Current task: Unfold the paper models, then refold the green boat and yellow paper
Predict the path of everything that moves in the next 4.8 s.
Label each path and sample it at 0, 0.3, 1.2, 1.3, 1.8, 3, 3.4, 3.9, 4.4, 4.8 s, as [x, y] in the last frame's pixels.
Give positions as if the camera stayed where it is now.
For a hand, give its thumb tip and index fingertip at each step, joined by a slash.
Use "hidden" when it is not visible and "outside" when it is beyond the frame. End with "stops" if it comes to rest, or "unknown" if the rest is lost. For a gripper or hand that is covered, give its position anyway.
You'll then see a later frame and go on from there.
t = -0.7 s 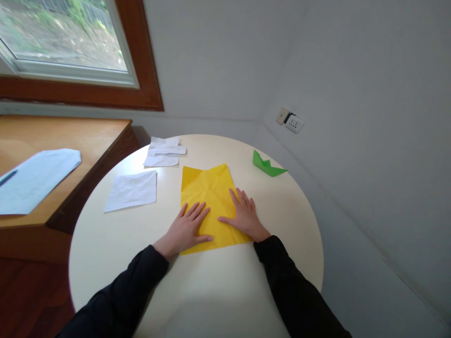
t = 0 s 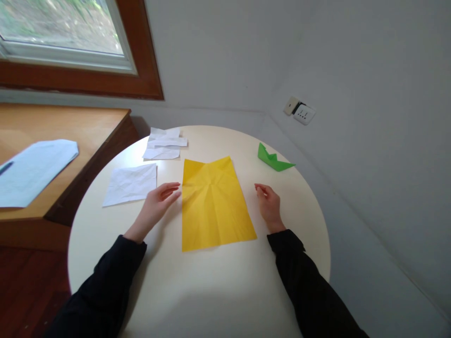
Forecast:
left hand: [182, 196]/[182, 187] [163, 183]/[160, 186] [159, 186]/[152, 187] [158, 185]/[151, 187] [157, 184]/[150, 188] [160, 183]/[147, 192] [163, 184]/[153, 188] [163, 189]/[151, 192] [164, 187]/[151, 193] [163, 183]/[152, 192]
right hand: [257, 188]/[253, 185] [273, 184]/[272, 184] stops

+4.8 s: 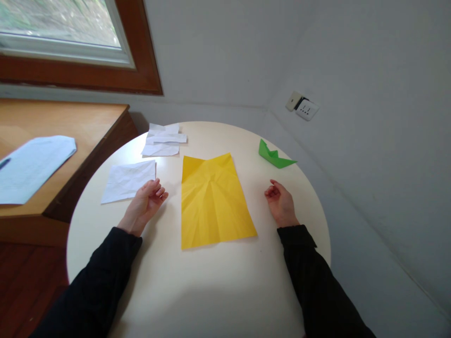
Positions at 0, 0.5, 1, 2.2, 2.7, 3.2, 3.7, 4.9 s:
yellow paper sheet: [214, 200] [214, 200] [214, 200] [214, 200] [214, 200] [214, 200] [214, 200] [227, 199]
left hand: [162, 180]/[150, 190] [167, 184]/[159, 182] [169, 191]/[154, 195] [175, 191]/[167, 192] [173, 201]/[162, 193] [169, 207]/[159, 196] [166, 207]/[158, 197] [163, 190]/[182, 175]
right hand: [272, 180]/[273, 181] [269, 183]/[269, 182] [267, 184]/[265, 183] [265, 185]/[263, 183] [264, 185]/[262, 184] [264, 185]/[261, 184] [229, 202]/[224, 195] [232, 203]/[229, 192]

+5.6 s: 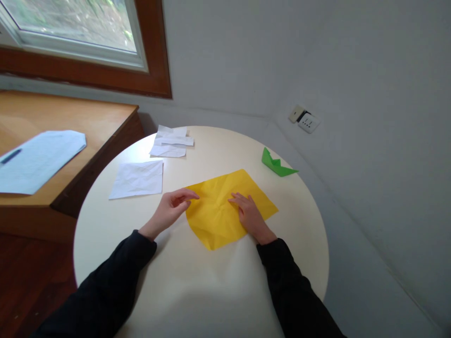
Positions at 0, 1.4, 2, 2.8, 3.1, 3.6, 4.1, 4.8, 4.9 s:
yellow paper sheet: [227, 207] [217, 190] [217, 190] [217, 190] [217, 190] stops
left hand: [192, 202]/[198, 200] [202, 209]/[207, 207] [205, 211]/[200, 219] [202, 210]/[196, 218] [200, 205]/[197, 212] [228, 253]/[225, 225] [221, 251]/[216, 223] [218, 243]/[214, 218] [218, 240]/[214, 217]
right hand: [242, 209]/[227, 202] [219, 220]/[216, 223] [222, 210]/[223, 216] [222, 210]/[223, 215] [222, 210]/[223, 214] [223, 210]/[222, 213] [222, 209]/[222, 213] [221, 211]/[220, 202] [223, 213]/[219, 201]

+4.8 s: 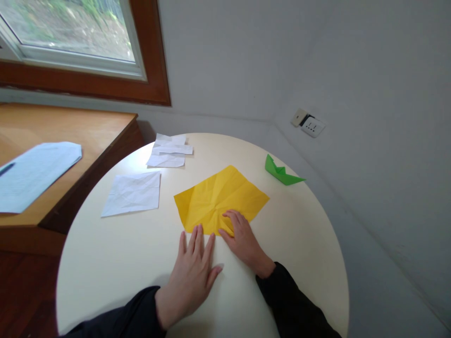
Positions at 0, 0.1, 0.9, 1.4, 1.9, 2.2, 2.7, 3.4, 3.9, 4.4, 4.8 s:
yellow paper sheet: [221, 202] [222, 202] [231, 226] [227, 252] [230, 268] [229, 271] stops
left hand: [220, 265]/[215, 236] [219, 262]/[215, 235] [203, 233]/[202, 220] [198, 227]/[200, 213] [209, 246]/[216, 229] [208, 247]/[215, 228] [208, 246]/[214, 229] [208, 246]/[214, 230] [210, 247]/[214, 229] [209, 245]/[213, 222] [211, 246]/[214, 222]
right hand: [223, 227]/[221, 217] [224, 229]/[221, 215] [238, 230]/[232, 224] [233, 240]/[226, 244] [240, 221]/[240, 204] [238, 223]/[230, 219] [234, 229]/[226, 230] [235, 230]/[226, 231] [231, 231]/[218, 224] [228, 232]/[215, 225] [228, 234]/[215, 227]

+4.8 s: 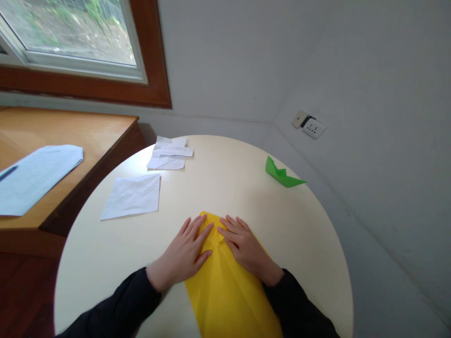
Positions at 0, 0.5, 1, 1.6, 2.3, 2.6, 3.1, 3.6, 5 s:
right hand: [228, 237]/[214, 230] [228, 238]/[215, 231] [228, 238]/[215, 229] [227, 237]/[214, 231] [228, 241]/[215, 234] [228, 242]/[215, 236] [227, 244]/[214, 236] stops

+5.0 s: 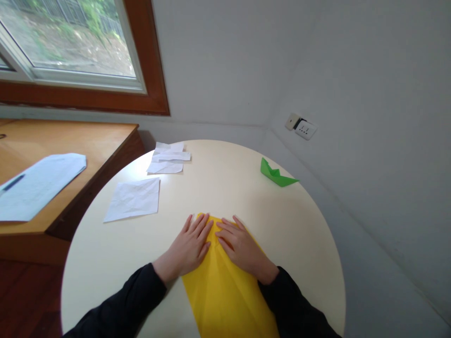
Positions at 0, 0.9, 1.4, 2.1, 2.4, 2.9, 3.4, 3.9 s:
yellow paper sheet: [225, 279] [228, 282] [228, 281] [229, 280] [231, 281] [235, 276] stops
right hand: [221, 238]/[213, 238] [227, 236]/[215, 225] [233, 232]/[223, 225] [243, 232]/[235, 227] [237, 235]/[232, 223] [211, 235]/[200, 215] [211, 238]/[203, 219] [242, 237]/[228, 217]

